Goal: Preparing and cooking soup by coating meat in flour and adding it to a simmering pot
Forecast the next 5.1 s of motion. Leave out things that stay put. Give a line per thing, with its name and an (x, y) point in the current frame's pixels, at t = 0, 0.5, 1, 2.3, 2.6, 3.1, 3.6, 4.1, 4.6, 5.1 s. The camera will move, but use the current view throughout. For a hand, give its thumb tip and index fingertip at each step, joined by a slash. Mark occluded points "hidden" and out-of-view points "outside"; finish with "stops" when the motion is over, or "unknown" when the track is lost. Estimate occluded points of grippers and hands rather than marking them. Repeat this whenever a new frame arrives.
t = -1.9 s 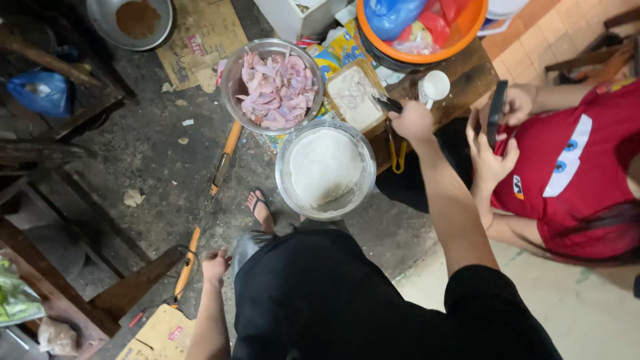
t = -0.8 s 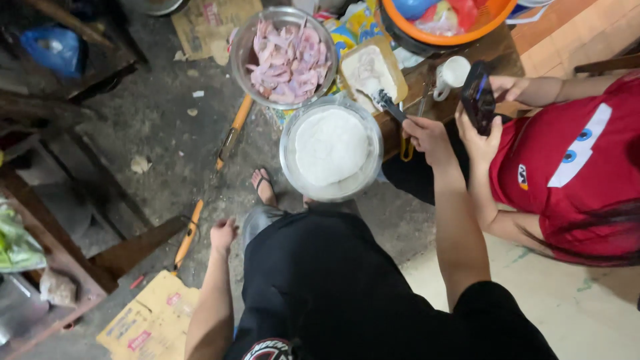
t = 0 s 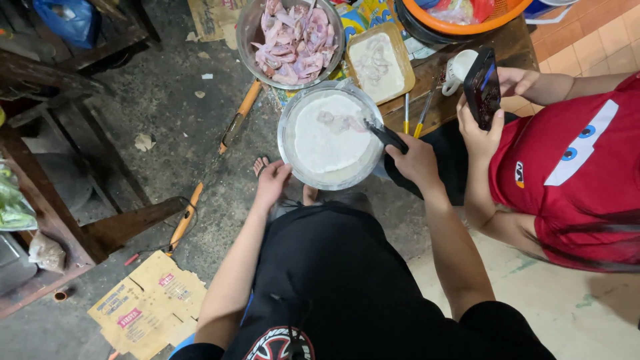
black-handled metal tongs: (386, 136) (397, 76) (419, 73) (405, 86) (419, 78) (416, 87) (424, 105) (347, 153) (397, 75) (394, 66)
battered chicken piece: hidden hidden hidden (387, 73) (395, 61) (395, 76) (398, 88) (320, 139) stops
left hand: (290, 165)/(286, 163) (246, 178)/(247, 181) (220, 200)/(219, 206) (202, 198)/(201, 202) (214, 198)/(213, 203) (233, 207)/(233, 212) (241, 215)/(240, 218) (220, 220)/(219, 223) (218, 228)/(219, 232) (225, 239)/(227, 240)
right hand: (385, 147)/(392, 135) (396, 92)/(409, 87) (420, 84)/(428, 79) (405, 94)/(413, 93) (419, 94)/(432, 85) (419, 102)/(431, 88) (424, 117)/(435, 101) (349, 166)/(356, 149) (397, 83)/(406, 87) (394, 77)/(403, 68)

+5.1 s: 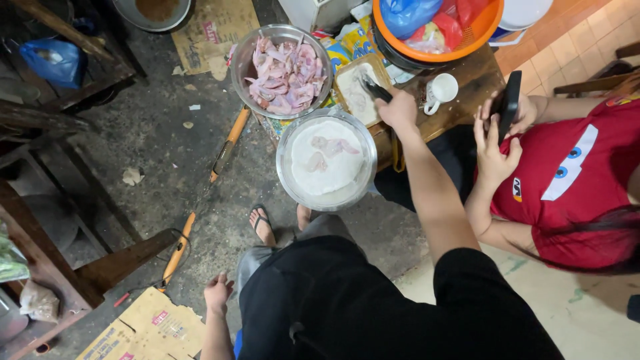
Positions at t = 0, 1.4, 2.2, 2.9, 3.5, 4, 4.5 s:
black-handled metal tongs: (377, 90) (374, 170) (383, 96) (366, 91) (389, 107) (391, 115) (344, 158)
battered chicken piece: hidden hidden hidden (353, 89) (367, 93) (369, 98) (317, 140)
left hand: (223, 268)/(225, 270) (217, 245)/(218, 250) (228, 262)/(227, 267) (223, 261)/(222, 265) (215, 254)/(215, 258) (211, 260)/(213, 264) (209, 254)/(209, 259)
right hand: (378, 100)/(386, 92) (376, 183)/(382, 169) (389, 109)/(397, 104) (376, 101)/(380, 92) (390, 118)/(399, 105) (511, 131)/(481, 109) (347, 173)/(352, 156)

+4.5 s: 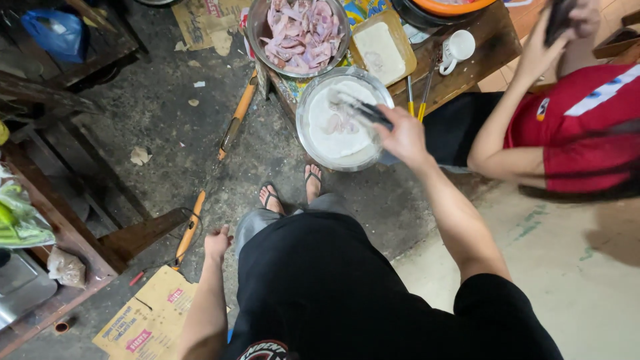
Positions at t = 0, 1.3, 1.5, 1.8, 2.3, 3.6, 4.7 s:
black-handled metal tongs: (368, 111) (399, 60) (414, 53) (425, 47) (437, 68) (418, 77) (421, 64)
battered chicken piece: (336, 100) (340, 144) stops
battered chicken piece: (374, 62) (373, 61) (382, 51) (385, 45) (387, 60) (366, 142) (366, 142)
left hand: (228, 222)/(227, 228) (250, 219)/(249, 224) (256, 220)/(254, 225) (260, 218)/(258, 223) (252, 224)/(252, 228) (263, 231)/(262, 236) (278, 222)/(277, 228)
right hand: (372, 127)/(377, 109) (406, 70)/(412, 64) (421, 65)/(424, 56) (431, 62)/(434, 47) (441, 82)/(443, 62) (420, 93)/(425, 80) (429, 78)/(432, 63)

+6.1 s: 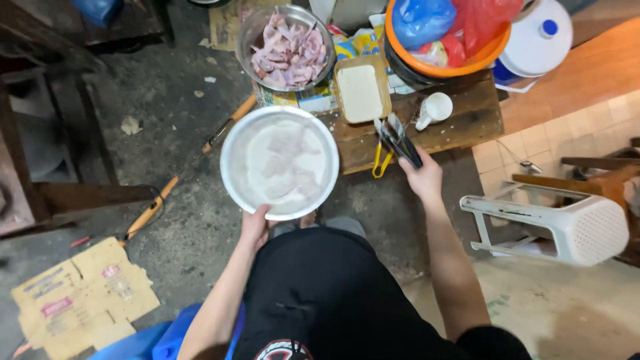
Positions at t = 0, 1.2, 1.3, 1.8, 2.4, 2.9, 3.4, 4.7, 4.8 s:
black-handled metal tongs: (402, 145) (371, 113) (367, 119) stops
metal bowl of flour: (279, 162) (175, 173) (150, 162) (116, 159) (89, 141) (88, 129) (109, 127) (103, 106) (116, 114)
left hand: (272, 196)/(247, 198) (201, 201)/(191, 207) (183, 193)/(177, 200) (147, 193)/(140, 198) (113, 177)/(110, 180) (129, 182)/(125, 185) (133, 165)/(125, 166) (120, 137)/(117, 138) (123, 151)/(121, 152)
right hand: (398, 158)/(410, 146) (367, 129)/(396, 102) (369, 128)/(397, 102) (297, 179)/(307, 156) (273, 191)/(285, 177) (276, 193)/(287, 184) (283, 199)/(293, 193) (320, 224)/(327, 231) (320, 220)/(326, 226)

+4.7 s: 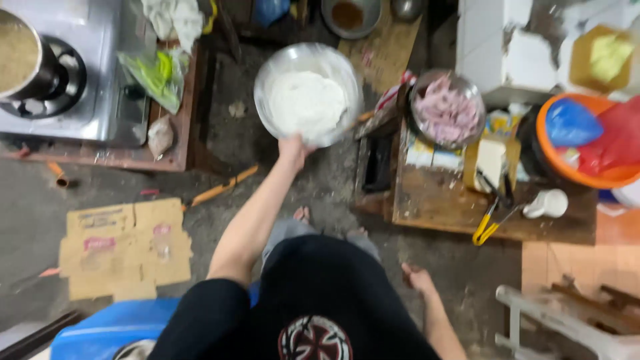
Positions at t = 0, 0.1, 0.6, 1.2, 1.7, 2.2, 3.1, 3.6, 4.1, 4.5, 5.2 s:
metal bowl of flour: (308, 96) (316, 107) (321, 102) (329, 99) (323, 95) (319, 102) (334, 94) (348, 111) (349, 105) (343, 101) (326, 96)
left hand: (300, 124)/(286, 122) (298, 136)/(285, 134) (310, 136)/(296, 135) (314, 135)/(300, 130) (310, 134)/(297, 133) (306, 138)/(292, 135) (319, 129)/(304, 125) (323, 134)/(311, 132) (330, 134)/(317, 131) (321, 131)/(308, 130) (310, 125)/(299, 124)

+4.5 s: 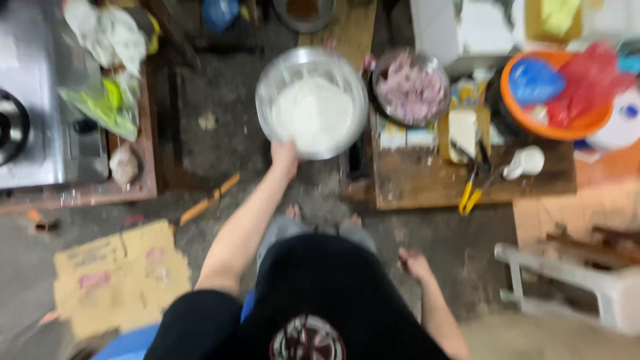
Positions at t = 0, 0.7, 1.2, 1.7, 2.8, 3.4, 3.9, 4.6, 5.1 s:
metal bowl of flour: (311, 103) (294, 101) (292, 97) (293, 118) (283, 119) (290, 119) (305, 103) (346, 140) (360, 161)
left hand: (294, 137)/(282, 137) (282, 132)/(272, 132) (281, 134)/(265, 132) (276, 146)/(261, 144) (268, 151)/(256, 152) (274, 150)/(261, 150) (296, 141)/(280, 140) (336, 174)/(319, 176) (355, 194)/(337, 190)
right hand: (397, 252)/(398, 256) (395, 251)/(395, 255) (399, 248)/(399, 254) (397, 243)/(397, 248) (395, 245)/(396, 248) (397, 244)/(397, 250) (416, 241)/(416, 243) (445, 233)/(444, 234) (475, 206)/(482, 200)

